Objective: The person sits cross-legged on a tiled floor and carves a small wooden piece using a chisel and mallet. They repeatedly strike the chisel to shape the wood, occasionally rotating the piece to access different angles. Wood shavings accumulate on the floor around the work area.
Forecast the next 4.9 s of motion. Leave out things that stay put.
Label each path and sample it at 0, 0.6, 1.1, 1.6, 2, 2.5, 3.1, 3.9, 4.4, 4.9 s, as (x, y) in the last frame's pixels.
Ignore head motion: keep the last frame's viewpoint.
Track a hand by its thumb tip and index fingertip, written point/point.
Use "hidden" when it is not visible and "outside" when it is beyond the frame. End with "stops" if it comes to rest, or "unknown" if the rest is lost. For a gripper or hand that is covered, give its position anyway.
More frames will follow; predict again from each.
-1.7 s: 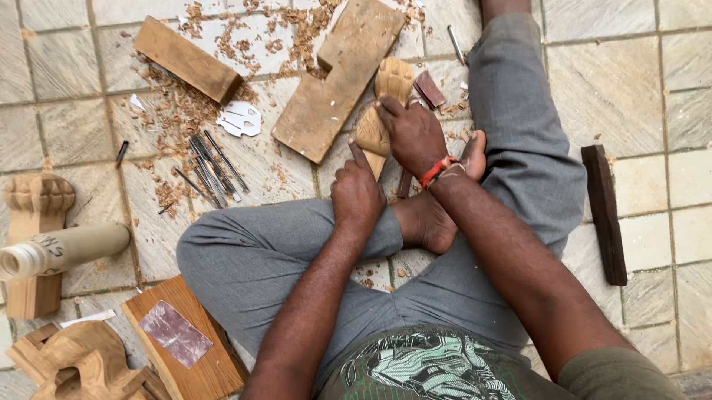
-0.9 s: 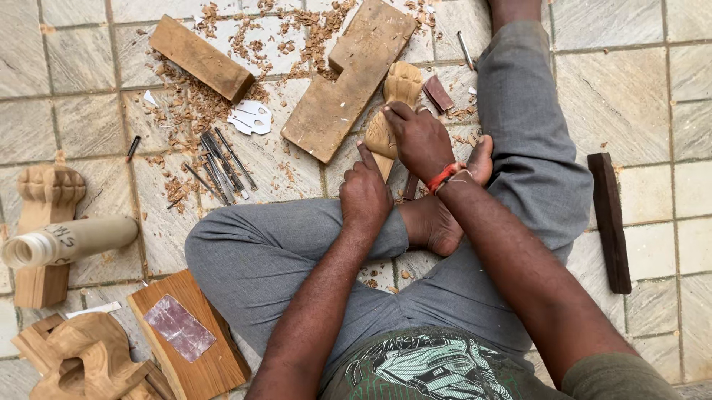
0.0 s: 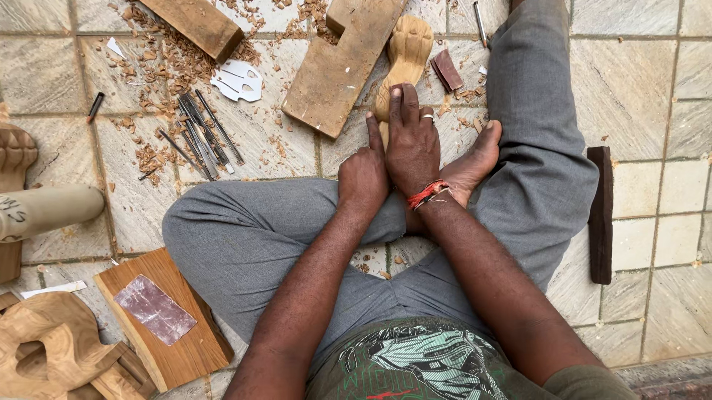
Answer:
carved wooden lion-paw leg: (398, 78) (400, 82) (401, 91) (402, 91) (403, 92) (405, 91) (401, 81) (400, 84) (394, 93) (393, 98)
left hand: (377, 169)/(366, 121) (384, 171)/(367, 122) (385, 170)/(368, 121) (395, 179)/(369, 121) (384, 170)/(370, 124) (381, 170)/(372, 125) (381, 168)/(368, 122) (392, 169)/(366, 120) (399, 179)/(363, 124) (394, 180)/(358, 127)
right hand: (381, 132)/(401, 99) (404, 128)/(395, 92) (408, 127)/(397, 92) (408, 120)/(393, 87) (398, 147)/(401, 114) (395, 136)/(386, 107) (389, 136)/(391, 104) (394, 123)/(387, 89) (409, 117)/(396, 87) (449, 102)/(464, 73)

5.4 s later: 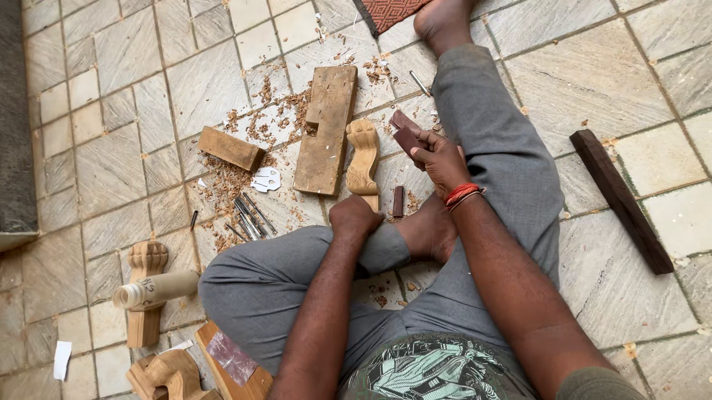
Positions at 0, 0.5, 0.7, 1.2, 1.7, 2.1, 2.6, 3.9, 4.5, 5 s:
carved wooden lion-paw leg: (362, 163) (365, 166) (363, 162) (360, 167) (369, 175) stops
folded maroon sandpaper piece: (408, 143) (370, 150) (369, 172) (429, 134) (406, 146) (386, 161) (372, 160) (366, 171) (337, 167) (344, 165)
left hand: (384, 217)/(359, 213) (388, 206)/(355, 208) (383, 202)/(348, 200) (379, 203)/(345, 198) (383, 215)/(344, 201) (351, 186)/(345, 187) (370, 163)/(365, 161) (356, 178)/(353, 174) (333, 158)/(348, 161) (349, 165)/(347, 165)
right hand: (412, 154)/(410, 137) (380, 155)/(368, 150) (381, 171)/(371, 163) (430, 136)/(431, 121) (412, 155)/(408, 140) (394, 164)/(387, 153) (377, 158)/(369, 150) (377, 171)/(368, 164) (352, 174)/(343, 161) (436, 135)/(436, 123)

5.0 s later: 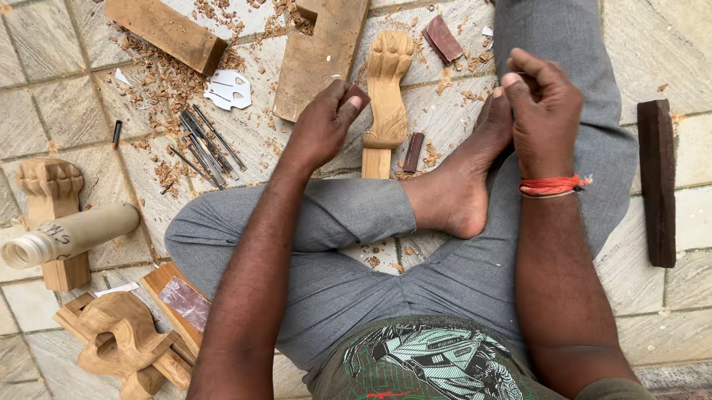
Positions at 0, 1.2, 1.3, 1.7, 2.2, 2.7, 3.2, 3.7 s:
folded maroon sandpaper piece: (355, 98) (374, 101) (377, 82) (381, 80) (377, 100) (375, 109) (376, 94) (365, 96)
left hand: (363, 101)/(358, 97) (396, 105)/(379, 98) (395, 95)/(379, 89) (399, 92)/(383, 85) (397, 106)/(380, 98) (395, 111)/(378, 103) (394, 102)/(377, 96) (383, 101)/(364, 99)
right hand: (507, 77)/(513, 54) (436, 100)/(437, 82) (432, 95)/(432, 79) (404, 124)/(411, 122) stops

